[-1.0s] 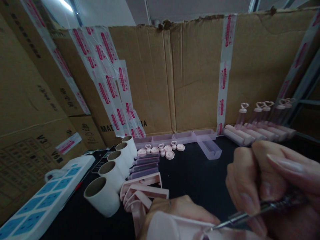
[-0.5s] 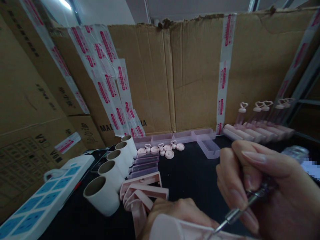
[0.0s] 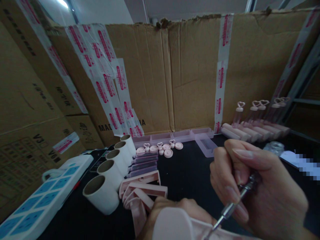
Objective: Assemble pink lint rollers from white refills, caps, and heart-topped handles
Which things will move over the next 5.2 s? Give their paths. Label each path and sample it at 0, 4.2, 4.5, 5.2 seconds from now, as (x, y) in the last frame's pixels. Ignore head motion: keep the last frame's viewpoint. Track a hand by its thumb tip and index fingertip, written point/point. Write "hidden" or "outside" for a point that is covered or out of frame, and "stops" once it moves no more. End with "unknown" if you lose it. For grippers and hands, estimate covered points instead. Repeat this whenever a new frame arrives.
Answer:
clear-handled screwdriver: (237, 198) hidden (211, 169) (211, 169)
pink roller bracket: (193, 229) hidden (166, 225) (166, 225)
translucent purple handle tube: hidden (38, 197) (84, 164) (152, 148)
pink heart-topped cap: hidden hidden (113, 182) (183, 151)

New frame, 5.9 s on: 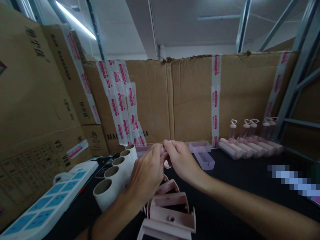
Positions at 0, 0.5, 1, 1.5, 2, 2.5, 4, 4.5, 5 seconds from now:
translucent purple handle tube: (163, 155) (153, 160) (150, 160) hidden hidden hidden hidden hidden hidden
pink heart-topped cap: (171, 146) (177, 134) (174, 156) (173, 156) hidden hidden hidden hidden hidden
pink roller bracket with heart-topped handle: (232, 143) (232, 143) (232, 143) (232, 143) (232, 143) (232, 143) (232, 143) (226, 139) (233, 127)
left hand: (164, 153)/(165, 156) (159, 153)/(159, 158) (155, 163)/(156, 159) (154, 170)/(161, 157) (149, 163)/(156, 158) (148, 165)/(156, 160) unknown
right hand: (163, 142)/(165, 157) (177, 126)/(181, 140) (173, 160)/(176, 157) (173, 159)/(175, 156) (171, 157)/(172, 153) (173, 152)/(174, 147) (239, 148)/(241, 145) (225, 143)/(230, 141) (227, 134)/(230, 135)

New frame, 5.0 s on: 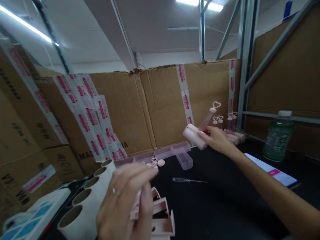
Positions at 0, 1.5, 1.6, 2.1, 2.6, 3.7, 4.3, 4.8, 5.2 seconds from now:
pink roller bracket with heart-topped handle: (201, 129) (137, 170) (136, 172) (144, 188) (143, 190) (143, 195) (140, 182) (146, 183) (152, 167)
white refill roll: (193, 139) (149, 188) (149, 190) (153, 208) (153, 210) (153, 215) (150, 202) (156, 202) (161, 185)
translucent purple roller cover: (193, 141) (198, 156) (195, 158) (189, 162) stops
left hand: (142, 176)/(149, 162) (136, 164)/(138, 166) (137, 166)/(139, 169) (143, 176)/(145, 180) (143, 178)/(145, 182) (142, 180)/(145, 183) (137, 172)/(144, 174) (141, 172)/(148, 172) (135, 172)/(138, 171)
right hand: (197, 136)/(200, 136) (202, 155)/(203, 151) (200, 158)/(201, 153) (198, 163)/(199, 155) (208, 159)/(210, 157) unknown

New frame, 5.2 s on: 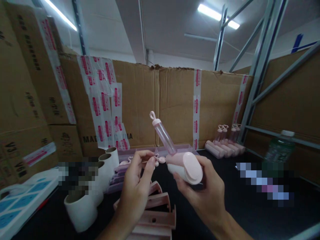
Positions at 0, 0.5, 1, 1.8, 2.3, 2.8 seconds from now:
clear-handled screwdriver: (193, 186) (193, 186) (193, 186) (193, 186) (177, 192) hidden
pink roller bracket with heart-topped handle: (174, 155) (171, 156) (181, 160) (152, 159) (154, 163) (167, 173)
white refill roll: (180, 173) (170, 174) (163, 168) (135, 165) (138, 170) (151, 175)
left hand: (155, 157)/(155, 158) (164, 164)/(161, 164) (166, 168)/(161, 156) (147, 156)/(144, 156) (148, 158)/(145, 160) (162, 168)/(159, 165)
right hand: (177, 175)/(188, 163) (190, 160)/(184, 155) (194, 155)/(190, 155) (194, 180)/(191, 178) (192, 188)/(192, 189) unknown

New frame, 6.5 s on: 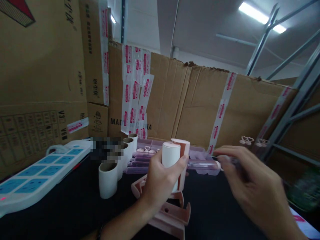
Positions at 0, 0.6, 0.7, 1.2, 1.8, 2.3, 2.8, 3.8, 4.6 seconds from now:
clear-handled screwdriver: (235, 162) (223, 182) (223, 185) (228, 190) (243, 198) (238, 208) (236, 203) (231, 191) hidden
pink roller bracket with heart-topped handle: (188, 164) (185, 165) (184, 165) (187, 168) (202, 168) (204, 190) (211, 188) stops
white refill roll: (170, 164) (170, 158) (169, 157) (171, 162) (165, 152) (164, 151) (188, 175) (191, 183) (164, 148)
round pink end cap: (170, 144) hidden hidden hidden hidden hidden (191, 154) (205, 185) (185, 151)
left hand: (190, 155)/(183, 156) (186, 151)/(180, 154) (185, 150)/(178, 153) (188, 154)/(184, 159) (179, 140)/(174, 152) (164, 136)/(172, 149) (197, 161)/(193, 159) (207, 198)/(204, 189) (175, 136)/(170, 140)
right hand: (225, 165)/(216, 155) (215, 180)/(214, 169) (212, 183)/(213, 172) (214, 186)/(215, 180) (223, 191)/(228, 194) (227, 203)/(227, 208) unknown

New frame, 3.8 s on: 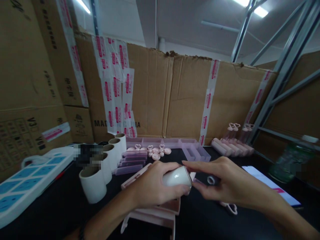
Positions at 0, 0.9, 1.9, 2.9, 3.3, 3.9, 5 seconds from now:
clear-handled screwdriver: (211, 180) hidden hidden (184, 164) (182, 160) hidden hidden
white refill roll: (175, 178) (145, 146) (145, 148) (154, 145) (155, 146) (142, 143) (138, 141)
round pink end cap: (189, 177) (173, 146) (169, 156) (170, 157) (170, 157) (170, 157) hidden
round pink end cap: hidden hidden hidden (167, 150) (168, 153) (174, 153) (170, 158)
left hand: (190, 191)/(188, 181) (155, 133)/(152, 138) (153, 134)/(151, 138) (152, 137)/(151, 140) (150, 138)/(152, 141) (141, 135)/(139, 137) (137, 132)/(131, 130)
right hand: (198, 181)/(182, 170) (169, 146)/(172, 146) (171, 164)/(171, 159) (166, 159)/(171, 146) (164, 159)/(173, 150) (172, 152)/(173, 150) (170, 157)/(173, 154)

